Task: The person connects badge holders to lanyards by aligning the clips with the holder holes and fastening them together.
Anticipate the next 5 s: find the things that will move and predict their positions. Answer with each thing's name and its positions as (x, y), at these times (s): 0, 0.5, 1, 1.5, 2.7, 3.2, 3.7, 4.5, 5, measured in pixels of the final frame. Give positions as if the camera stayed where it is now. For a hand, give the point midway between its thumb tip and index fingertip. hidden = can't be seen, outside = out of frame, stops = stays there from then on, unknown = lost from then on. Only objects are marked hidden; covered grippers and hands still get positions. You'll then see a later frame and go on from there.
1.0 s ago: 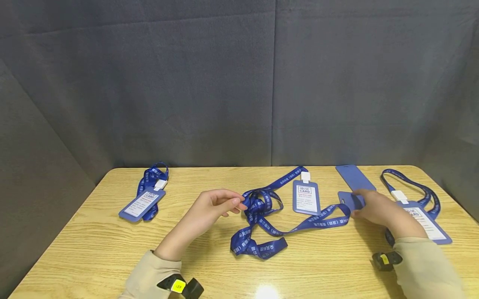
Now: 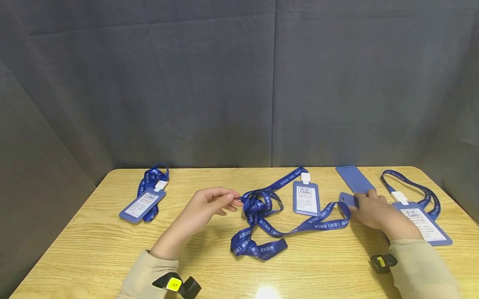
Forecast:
blue ID badge holder: (352, 199) (352, 195) (350, 195) (346, 187) (329, 177) (327, 177) (326, 178) (323, 180) (321, 180)
blue lanyard with white clip: (260, 208) (259, 208) (259, 208) (258, 208) (258, 208) (258, 207) (257, 207) (257, 206) (249, 203)

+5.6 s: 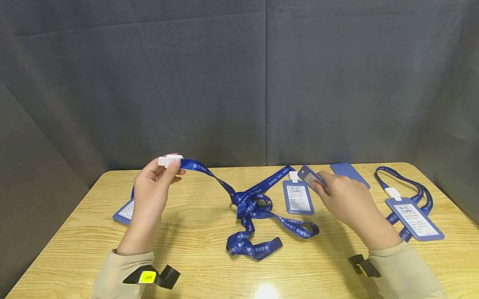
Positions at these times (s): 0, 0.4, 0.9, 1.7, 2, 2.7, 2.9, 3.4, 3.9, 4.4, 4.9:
blue ID badge holder: (313, 180) (312, 181) (312, 181) (311, 182) (311, 183) (312, 187) (314, 187) (315, 184) (309, 191) (303, 195) (294, 206)
blue lanyard with white clip: (236, 197) (223, 188) (196, 179) (191, 195) (191, 205) (199, 209) (199, 209) (200, 211) (204, 215) (203, 218) (241, 205)
left hand: (184, 159) (161, 148) (116, 141) (124, 141) (152, 145) (172, 151) (173, 151) (179, 154) (203, 167) (226, 188) (238, 201)
right hand: (312, 183) (311, 183) (310, 183) (312, 187) (311, 185) (304, 181) (305, 181) (308, 179) (302, 185) (296, 187) (287, 197)

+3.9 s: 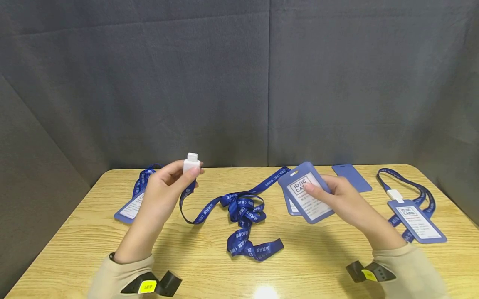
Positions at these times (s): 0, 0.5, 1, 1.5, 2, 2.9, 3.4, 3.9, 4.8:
blue ID badge holder: (309, 192) (303, 196) (293, 207) (289, 219) (287, 225) (291, 227) stops
blue lanyard with white clip: (204, 215) (202, 218) (241, 206) (241, 204) (236, 200) (226, 200) stops
left hand: (203, 167) (226, 189) (237, 202) (246, 207) (251, 213) (258, 217) stops
right hand: (302, 186) (296, 188) (287, 197) (281, 211) (277, 218) stops

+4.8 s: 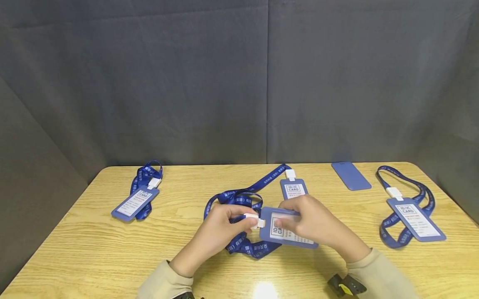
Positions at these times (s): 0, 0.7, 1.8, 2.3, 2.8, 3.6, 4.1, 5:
blue ID badge holder: (289, 228) (287, 227) (279, 224) (270, 214) (273, 194) (322, 151) (372, 139) (342, 148)
blue lanyard with white clip: (225, 197) (225, 197) (224, 196) (223, 201) (216, 198) (256, 153) (308, 160) (299, 190)
left hand: (258, 215) (259, 214) (253, 205) (241, 188) (229, 179) (222, 176) stops
right hand: (276, 218) (274, 218) (268, 214) (263, 203) (268, 183) (319, 141) (369, 127) (340, 138)

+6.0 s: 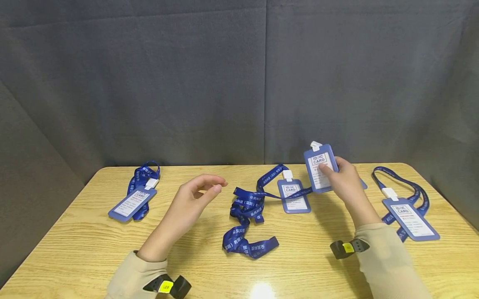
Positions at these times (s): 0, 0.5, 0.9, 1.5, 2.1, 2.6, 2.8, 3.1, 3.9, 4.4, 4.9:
blue ID badge holder: (322, 168) (317, 184) (315, 192) (317, 192) (320, 197) stops
blue printed lanyard: (244, 243) (244, 243) (244, 243) (244, 243) (244, 243) (244, 243) (244, 243) (244, 243) (244, 243) (239, 239) (221, 223)
left hand: (225, 181) (226, 183) (227, 183) (228, 185) (229, 185) (229, 185) (229, 185) (229, 186) (232, 196) (228, 231) (209, 213)
right hand: (320, 161) (315, 178) (315, 182) (317, 184) (320, 184) (319, 184) (318, 184) (311, 182) (344, 174) (340, 176) (339, 177)

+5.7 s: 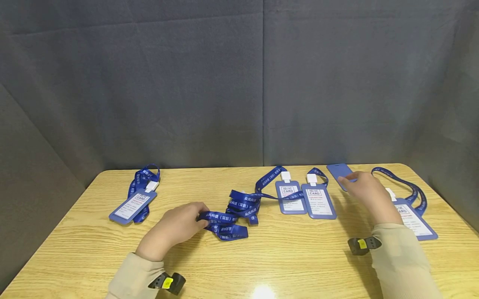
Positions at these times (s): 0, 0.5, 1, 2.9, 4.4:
blue printed lanyard: (222, 225) (201, 214) (196, 213) (199, 214) (208, 215)
blue ID badge holder: (344, 175) (344, 175) (344, 175) (340, 171) (330, 160)
left hand: (211, 214) (188, 204) (182, 204) (191, 202) (219, 184)
right hand: (338, 178) (337, 177) (336, 176) (342, 172) (329, 160)

